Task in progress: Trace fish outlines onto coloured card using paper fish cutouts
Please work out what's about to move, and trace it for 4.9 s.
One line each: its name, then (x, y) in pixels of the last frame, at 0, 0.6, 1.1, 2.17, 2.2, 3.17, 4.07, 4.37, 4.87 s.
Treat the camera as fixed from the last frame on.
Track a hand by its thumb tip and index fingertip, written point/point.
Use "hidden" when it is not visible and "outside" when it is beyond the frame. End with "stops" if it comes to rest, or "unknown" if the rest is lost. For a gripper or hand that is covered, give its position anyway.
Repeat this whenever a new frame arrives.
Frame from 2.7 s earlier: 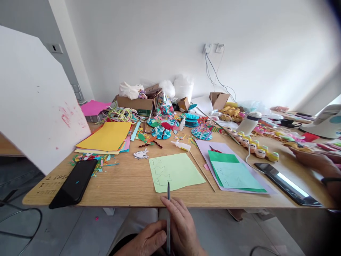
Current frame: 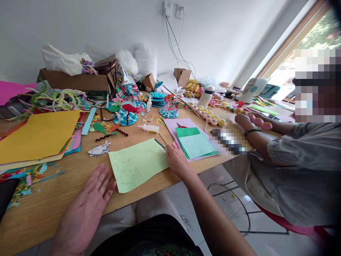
grey pen: (161, 145) (166, 144) (181, 167) (217, 141) (215, 141) (137, 147) (116, 145) (109, 144) (109, 149)
light green card with fish outlines: (140, 164) (138, 161) (138, 168) (194, 142) stops
left hand: (99, 178)/(104, 165) (117, 171)/(117, 160) (112, 185)/(115, 167) (133, 190)/(137, 185) (132, 190)/(136, 185) (82, 158)/(82, 172) (68, 133)/(74, 152) (40, 125)/(41, 140) (43, 114)/(38, 121)
right hand: (169, 151)/(166, 153) (168, 153)/(165, 155) (166, 170)/(157, 165) (210, 149)/(206, 143) (210, 149)/(206, 143) (134, 155)/(130, 157) unknown

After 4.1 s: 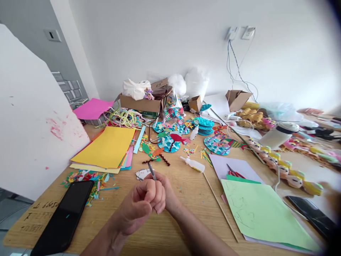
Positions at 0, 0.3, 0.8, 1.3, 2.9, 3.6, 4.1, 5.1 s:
grey pen: (163, 181) (157, 176) (156, 182) (155, 183) (154, 182) hidden hidden (232, 187)
yellow card sheet: (107, 147) (107, 147) (107, 147) (108, 143) (108, 134) (152, 194) (198, 195) (208, 216)
left hand: (153, 205)/(146, 208) (136, 191)/(131, 197) (120, 138)/(115, 141) (120, 161)/(122, 152) (99, 131)/(96, 133) (155, 240)/(190, 222) (166, 235)/(178, 225) (146, 166)/(150, 161)

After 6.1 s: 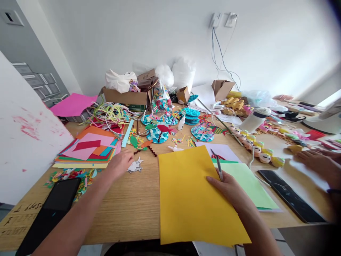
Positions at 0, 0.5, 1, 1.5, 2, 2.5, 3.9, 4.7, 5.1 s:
grey pen: (220, 169) (215, 170) (213, 169) (214, 171) (209, 170) (207, 167) (191, 150) (190, 144) (165, 152)
yellow card sheet: (196, 196) (192, 197) (189, 195) (191, 198) (188, 197) (183, 192) (161, 190) (166, 188) (165, 190)
small glue bottle with yellow label: (176, 149) (176, 149) (176, 149) (176, 149) (176, 149) (176, 149) (183, 151) (184, 145) (186, 147)
left hand: (132, 158)/(133, 162) (131, 167)/(138, 164) (106, 150)/(106, 155) (145, 159)/(151, 158) (153, 153)/(154, 156) (141, 150)/(146, 150) (145, 196)/(154, 184) (152, 199)/(158, 185) (150, 196)/(157, 182)
right hand: (204, 177)/(204, 173) (201, 178)/(200, 173) (200, 176)/(198, 172) (203, 178)/(204, 167) (199, 176)/(198, 166) (197, 174)/(196, 165) (191, 159)/(190, 152) (190, 152)/(189, 148) (167, 161)/(164, 159)

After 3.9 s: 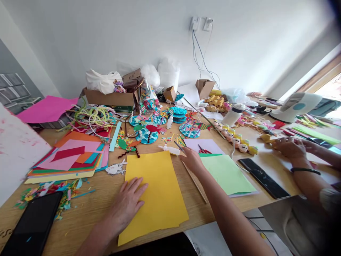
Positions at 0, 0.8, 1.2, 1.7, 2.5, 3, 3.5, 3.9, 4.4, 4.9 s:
grey pen: (180, 148) (179, 142) (156, 152) (138, 149) (169, 158) (159, 162) (140, 151) (152, 149) (148, 153) (150, 155)
left hand: (137, 200)/(146, 186) (144, 202)/(150, 187) (143, 200)/(149, 184) (141, 202)/(147, 186) (136, 215)/(144, 195) (141, 214)/(147, 195) (140, 213)/(146, 194) (119, 174)/(131, 166) (126, 178)/(136, 168) (136, 186)/(139, 169)
right hand: (181, 156)/(179, 150) (179, 150)/(178, 146) (158, 161)/(155, 160) (145, 153)/(144, 153) (171, 163)/(170, 165) (164, 167)/(159, 168) (151, 156)/(145, 156) (143, 161)/(143, 163) (135, 167)/(138, 171) (139, 170)/(140, 173)

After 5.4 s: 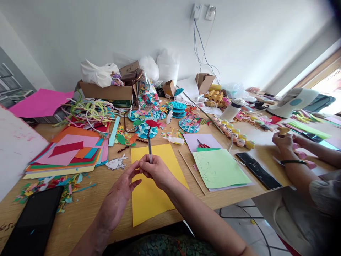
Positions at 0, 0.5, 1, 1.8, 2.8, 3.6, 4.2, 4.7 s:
grey pen: (150, 151) (151, 151) (136, 152) (150, 163) (233, 213) (228, 234) (209, 200) (188, 185)
left hand: (127, 175)/(137, 163) (127, 177)/(135, 164) (113, 179)/(123, 166) (121, 180)/(135, 171) (180, 188)/(173, 189) (146, 185)/(138, 193) (137, 196)/(135, 205) (72, 159)/(73, 152)
right hand: (139, 164)/(143, 167) (135, 163)/(139, 168) (122, 168)/(126, 170) (133, 174)/(137, 179) (221, 222)/(219, 227) (221, 253)/(214, 245) (195, 210)/(193, 211) (176, 193)/(178, 196)

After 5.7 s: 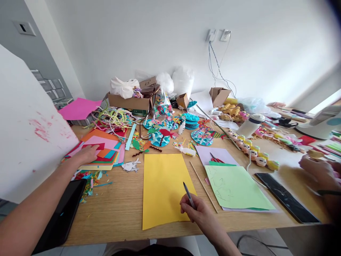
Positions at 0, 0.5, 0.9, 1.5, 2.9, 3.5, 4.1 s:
grey pen: (189, 196) (189, 196) (188, 196) (188, 197) (196, 162) (190, 157) (171, 170)
light pink card with cut edge: (101, 143) (101, 143) (99, 145) (89, 138) (155, 168) (160, 167) (153, 162)
left hand: (98, 154)/(100, 148) (93, 155)/(100, 148) (88, 153)/(90, 154) (83, 138)/(82, 141) (132, 194)/(147, 186) (135, 195)/(145, 183) (149, 182)/(154, 166)
right hand: (180, 204)/(182, 208) (181, 203)/(183, 208) (181, 204)/(183, 208) (181, 204)/(182, 210) (188, 166)/(182, 172) (179, 167)/(178, 168) (169, 171)/(164, 169)

